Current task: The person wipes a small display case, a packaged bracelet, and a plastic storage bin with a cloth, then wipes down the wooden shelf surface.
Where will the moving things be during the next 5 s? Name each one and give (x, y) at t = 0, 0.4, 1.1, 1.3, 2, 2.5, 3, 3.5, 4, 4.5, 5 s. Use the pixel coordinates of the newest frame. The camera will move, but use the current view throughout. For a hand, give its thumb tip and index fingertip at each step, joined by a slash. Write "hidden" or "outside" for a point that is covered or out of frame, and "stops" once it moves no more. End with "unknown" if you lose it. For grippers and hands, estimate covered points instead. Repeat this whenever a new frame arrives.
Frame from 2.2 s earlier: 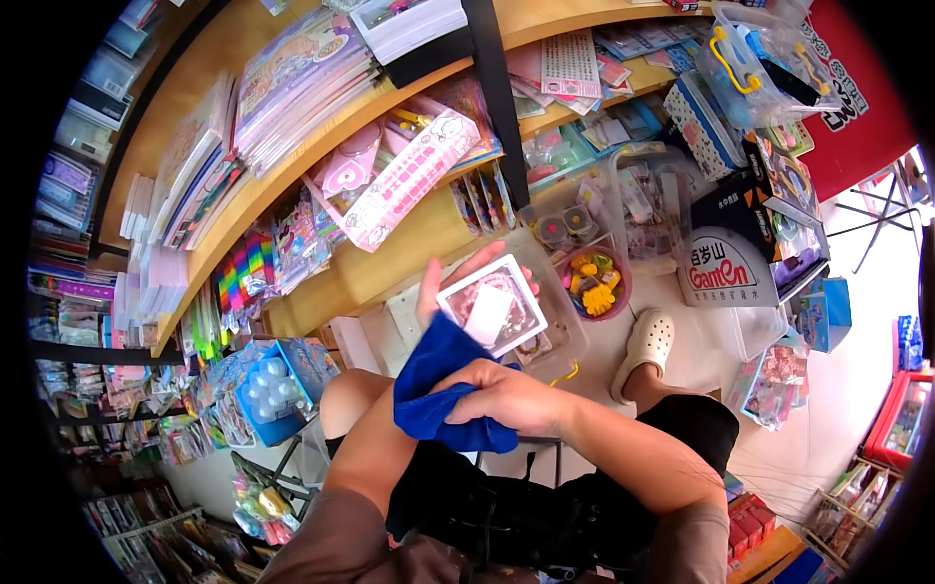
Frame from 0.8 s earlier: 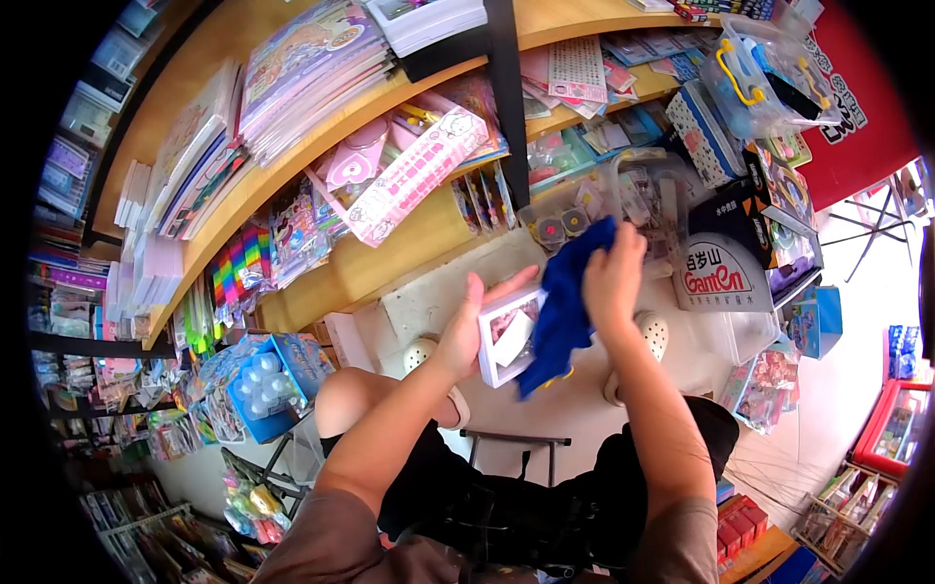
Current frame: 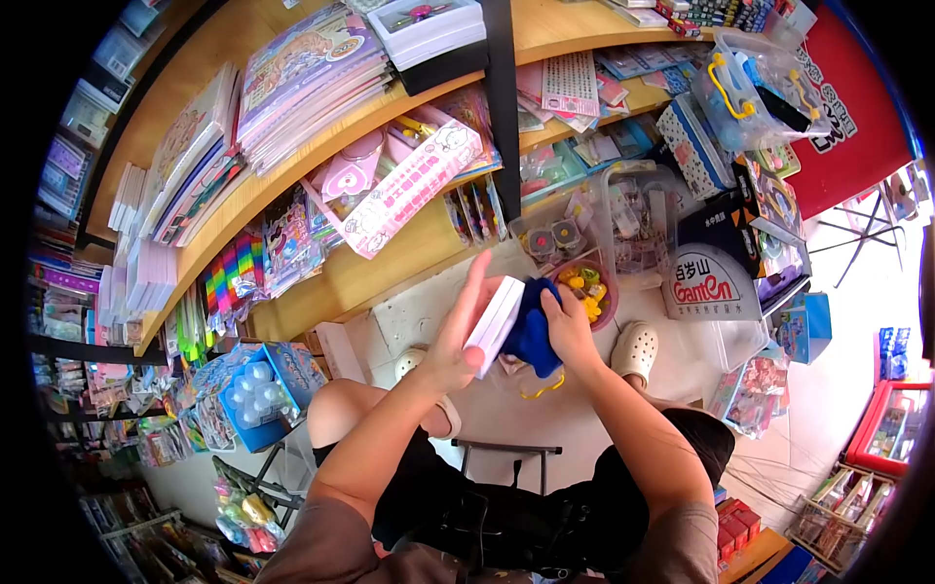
small white-framed display case: (494, 326) (520, 335) (477, 293) (475, 293) (505, 339) (508, 357) (508, 359) (507, 345) (497, 325) (364, 177) (409, 3)
blue cloth: (533, 327) (537, 337) (519, 322) (515, 332) (545, 265) (545, 349) (534, 354) (531, 367) (522, 390) (521, 384) (538, 390)
left hand: (466, 360)/(486, 253) (534, 410)/(512, 276) (405, 276)/(486, 249) (398, 267)/(486, 250) (483, 290)/(535, 299) (493, 291)/(544, 316) (500, 303)/(538, 331) (493, 303)/(525, 314) (464, 288)/(504, 283) (310, 143)/(346, 134) outside
right hand: (545, 289)/(543, 295) (515, 309)/(526, 297) (520, 312)/(526, 273) (518, 312)/(522, 275) (510, 322)/(512, 285) (533, 352)/(520, 290) (523, 333)/(521, 306) (530, 319)/(532, 315) (515, 338)/(499, 357) (515, 345)/(500, 354) (530, 351)/(511, 354)

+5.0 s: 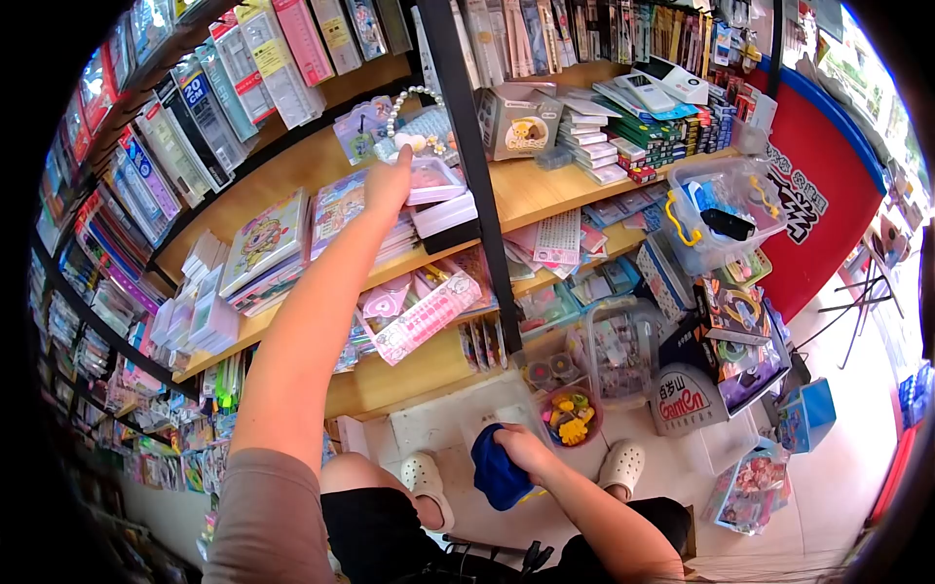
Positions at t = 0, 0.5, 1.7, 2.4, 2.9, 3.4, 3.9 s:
blue cloth: (500, 467) (503, 471) (620, 401) (631, 415) (638, 409) (615, 417) (607, 414)
bead bracelet in white packet: hidden hidden (512, 456) (514, 462) (512, 423) (498, 407) (494, 401)
left hand: (404, 145)/(397, 168) (434, 191)/(394, 162) (494, 448)/(491, 443) (505, 462)/(503, 455) (504, 424)/(500, 422) (484, 411)/(486, 407) (480, 408)/(484, 400)
right hand: (495, 437)/(483, 439) (496, 442)/(483, 441) (655, 373)/(635, 370) (673, 390)/(659, 387) (672, 379)/(658, 377) (644, 381)/(629, 382) (634, 376)/(619, 380)

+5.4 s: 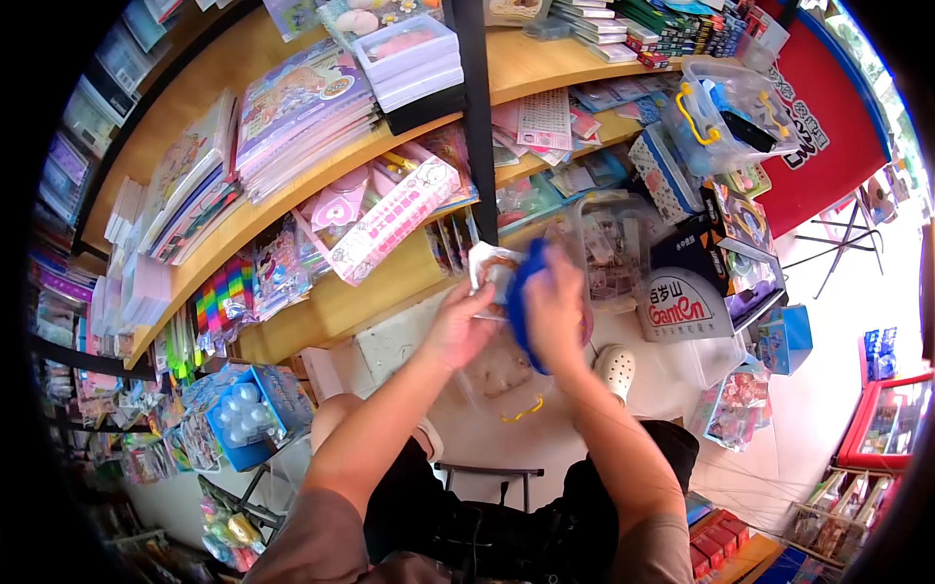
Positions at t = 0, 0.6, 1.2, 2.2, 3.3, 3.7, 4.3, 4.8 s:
blue cloth: (529, 304) (548, 323) (529, 363) (524, 355) (527, 354) (520, 355) (520, 352) (523, 397)
bead bracelet in white packet: (497, 277) (478, 286) (463, 271) (503, 292) (500, 292) (491, 294) stops
left hand: (485, 282)/(499, 267) (446, 271)/(481, 256) (429, 265)/(454, 245) (482, 299)/(489, 288) (474, 297)/(485, 303) (454, 293)/(471, 299) (450, 298)/(462, 300) (471, 297)/(472, 288)
right hand: (537, 278)/(550, 255) (575, 286)/(562, 284) (525, 340)/(529, 334) (528, 329)/(525, 320) (530, 329)/(528, 320) (524, 326)/(520, 320) (522, 323)/(517, 316) (521, 333)/(514, 338)

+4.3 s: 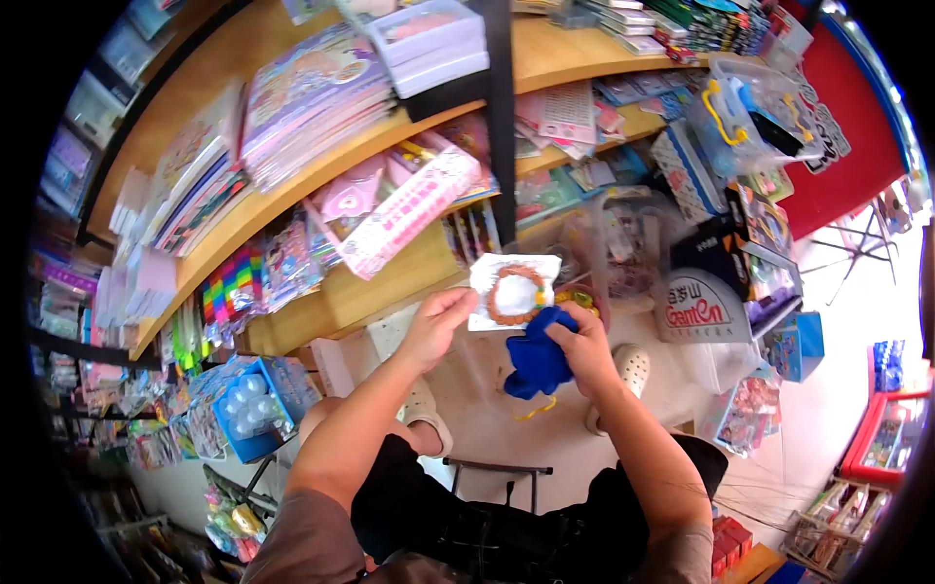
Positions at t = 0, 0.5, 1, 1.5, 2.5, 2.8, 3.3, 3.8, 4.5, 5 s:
blue cloth: (539, 355) (539, 399) (566, 396) (553, 389) (518, 347) (475, 297) (374, 311) (313, 334) (292, 340) (302, 343)
bead bracelet in white packet: (513, 292) (469, 288) (509, 304) (544, 286) (761, 351) stops
empty clear plastic bin with yellow handle: (507, 361) (507, 361) (507, 361) (507, 361) (507, 361) (507, 361) (503, 348) (461, 402) (433, 415) (444, 413)
left hand: (468, 296)/(480, 298) (489, 295)/(490, 285) (548, 329)/(550, 311) (553, 377)/(558, 365) (516, 330)/(522, 324) (463, 277)/(472, 268) (359, 287)/(379, 272) (295, 313)/(315, 299) (274, 320)/(289, 309) (285, 323)/(303, 310)
right hand: (542, 324)/(537, 316) (540, 335)/(532, 338) (581, 338)/(562, 343) (590, 324)/(574, 330) (799, 351)/(793, 355) (702, 381)/(697, 385) (539, 385)/(545, 390) (524, 374)/(535, 363) (492, 405)/(503, 395) (499, 402)/(512, 393)

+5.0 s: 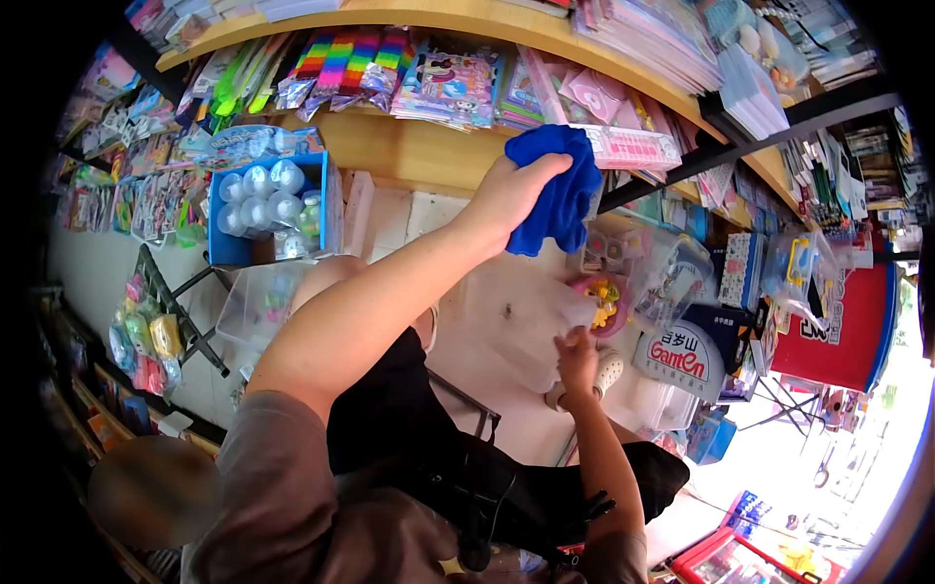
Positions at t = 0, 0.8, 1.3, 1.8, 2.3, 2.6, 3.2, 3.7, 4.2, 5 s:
blue cloth: (552, 188) (560, 189) (581, 197) (647, 289) (637, 304) (639, 301) (649, 331) (659, 339) (658, 340) (632, 338)
empty clear plastic bin with yellow handle: (526, 324) (529, 337) (535, 361) (729, 432) (762, 461) (774, 447) (777, 419) (774, 419) (776, 422) (758, 438)
left hand: (568, 161)/(579, 163) (576, 158)/(585, 162) (599, 169)/(604, 170) (667, 267)/(665, 260) (651, 292)/(644, 286) (652, 285)/(642, 282) (661, 316)/(648, 309) (672, 325)/(656, 319) (671, 327)/(654, 322) (640, 326)/(632, 324)
right hand: (556, 338)/(570, 337) (574, 367)/(576, 375) (565, 383)/(571, 390) (729, 473)/(730, 467) (747, 493)/(746, 497) (753, 461)/(751, 465) (754, 419)/(754, 423) (750, 425)/(751, 427) (750, 427)/(751, 430) (744, 453)/(742, 456)

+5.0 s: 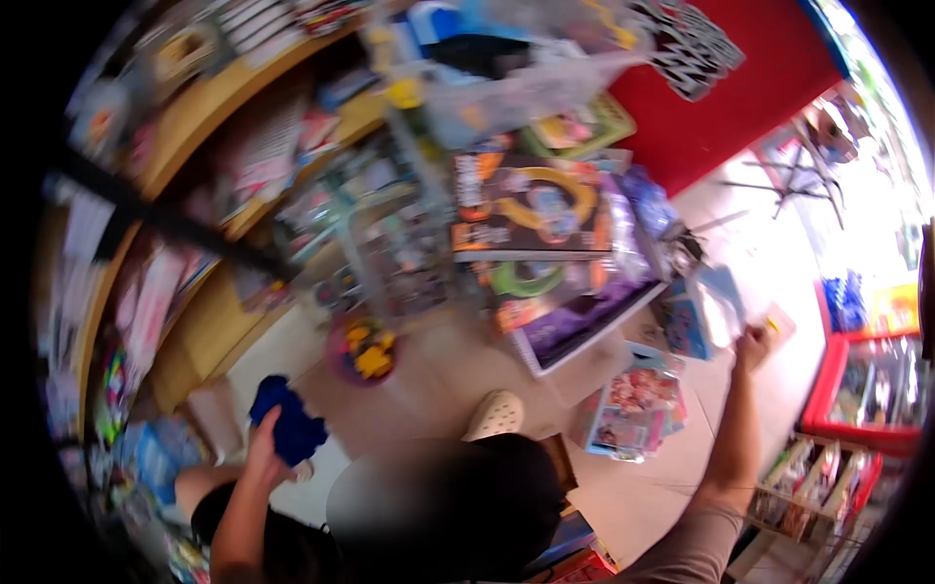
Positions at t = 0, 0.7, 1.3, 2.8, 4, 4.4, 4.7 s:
blue cloth: (288, 420) (250, 475) (163, 488) (305, 500) (602, 377) (567, 321) (562, 332)
empty clear plastic bin with yellow handle: (738, 311) (775, 372) (473, 347) (343, 459) stops
left hand: (278, 407)/(288, 402) (230, 478)/(235, 465) (141, 508)/(139, 487) (290, 524)/(296, 516) (306, 490)/(309, 492) (323, 493)/(322, 496) (327, 499)/(324, 504)
right hand: (749, 326)/(748, 333) (831, 416)/(828, 424) unknown

